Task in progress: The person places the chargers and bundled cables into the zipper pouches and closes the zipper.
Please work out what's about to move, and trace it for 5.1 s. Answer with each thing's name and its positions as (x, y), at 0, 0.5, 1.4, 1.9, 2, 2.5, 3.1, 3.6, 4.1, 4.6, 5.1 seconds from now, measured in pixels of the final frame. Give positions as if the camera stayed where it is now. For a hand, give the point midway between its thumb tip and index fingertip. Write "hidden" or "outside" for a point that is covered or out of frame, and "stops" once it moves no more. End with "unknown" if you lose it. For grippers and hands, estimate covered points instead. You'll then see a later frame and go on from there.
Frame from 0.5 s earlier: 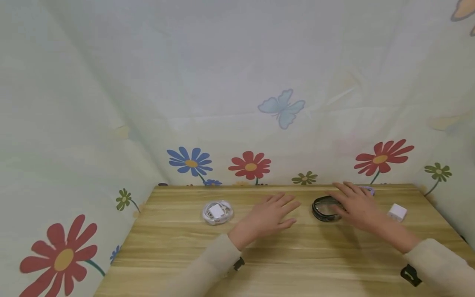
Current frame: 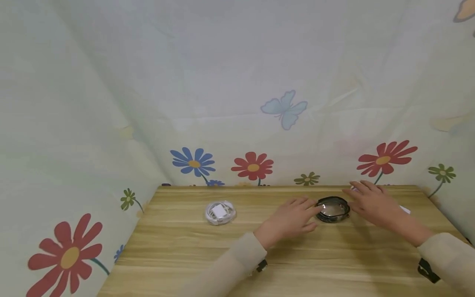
coiled purple cable: (364, 192) (364, 192) (361, 193) (361, 193) (361, 193) (361, 193) (361, 192) (360, 192) (361, 194) (357, 194) (351, 201)
left hand: (313, 213) (328, 211) (328, 213) (327, 210) (331, 207) (331, 209) (330, 213) (327, 212) (329, 204) stops
right hand: (338, 197) (348, 196) (358, 194) (358, 195) (357, 195) (356, 193) (353, 193) (354, 194) (356, 198) (351, 198) (344, 203)

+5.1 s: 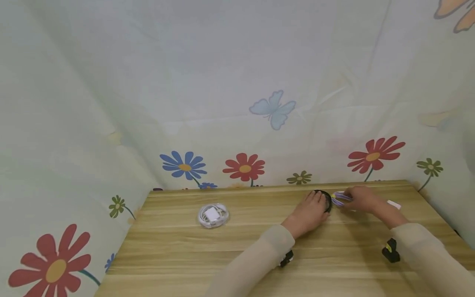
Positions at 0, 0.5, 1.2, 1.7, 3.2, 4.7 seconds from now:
coiled purple cable: (341, 199) (340, 198) (337, 192) (334, 201) (328, 209) hidden
left hand: (320, 203) (316, 192) (316, 194) (317, 195) (315, 191) (314, 191)
right hand: (336, 201) (335, 202) (332, 195) (331, 204) (322, 210) (314, 211)

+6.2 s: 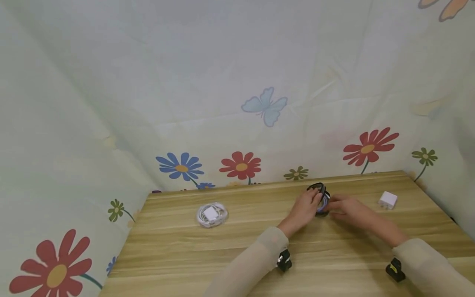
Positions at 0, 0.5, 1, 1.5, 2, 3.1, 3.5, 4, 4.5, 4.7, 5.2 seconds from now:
right hand: (319, 211) (323, 207) (328, 201) (329, 199) (326, 202) (354, 196) (374, 195) (376, 199) stops

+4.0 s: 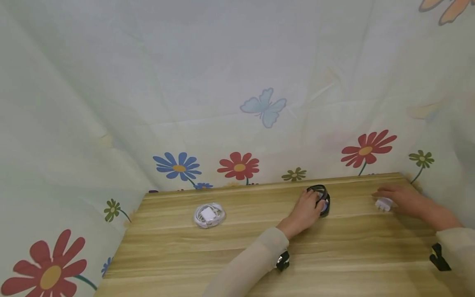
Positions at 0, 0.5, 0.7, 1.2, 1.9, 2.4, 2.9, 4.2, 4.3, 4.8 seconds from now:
white charger plug: (384, 203) (383, 203) (384, 203) (382, 202) (370, 201) (361, 198) (350, 197) (334, 198) (334, 197) (329, 198)
right hand: (373, 200) (374, 204) (374, 204) (374, 203) (359, 202) (350, 199) (339, 198) (323, 197) stops

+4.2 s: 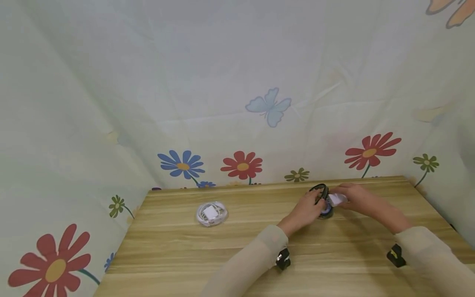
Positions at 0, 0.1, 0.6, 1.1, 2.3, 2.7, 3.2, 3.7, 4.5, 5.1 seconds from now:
white charger plug: (337, 199) (336, 199) (332, 199) (327, 201) (325, 203) stops
left hand: (315, 192) (315, 192) (314, 190) (314, 189) (317, 193) (315, 197) (312, 202) (313, 203) (318, 207) (318, 211)
right hand: (326, 199) (325, 199) (322, 198) (321, 199) (323, 199) (338, 196) (339, 199) (338, 201) (336, 204) (333, 216)

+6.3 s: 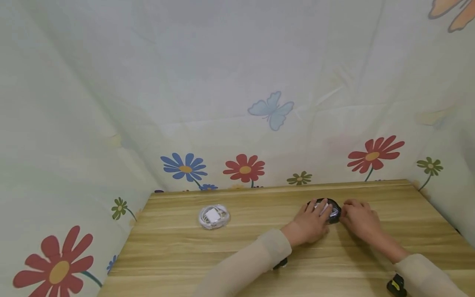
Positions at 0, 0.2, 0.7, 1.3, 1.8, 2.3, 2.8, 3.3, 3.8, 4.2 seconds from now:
left hand: (324, 215) (324, 217) (325, 221) (324, 223) (324, 225) (323, 216) (323, 209) (322, 211) (322, 213) (322, 215)
right hand: (334, 216) (336, 214) (338, 206) (332, 202) (333, 203) (332, 207) (330, 215) (330, 217) (332, 212) (331, 211)

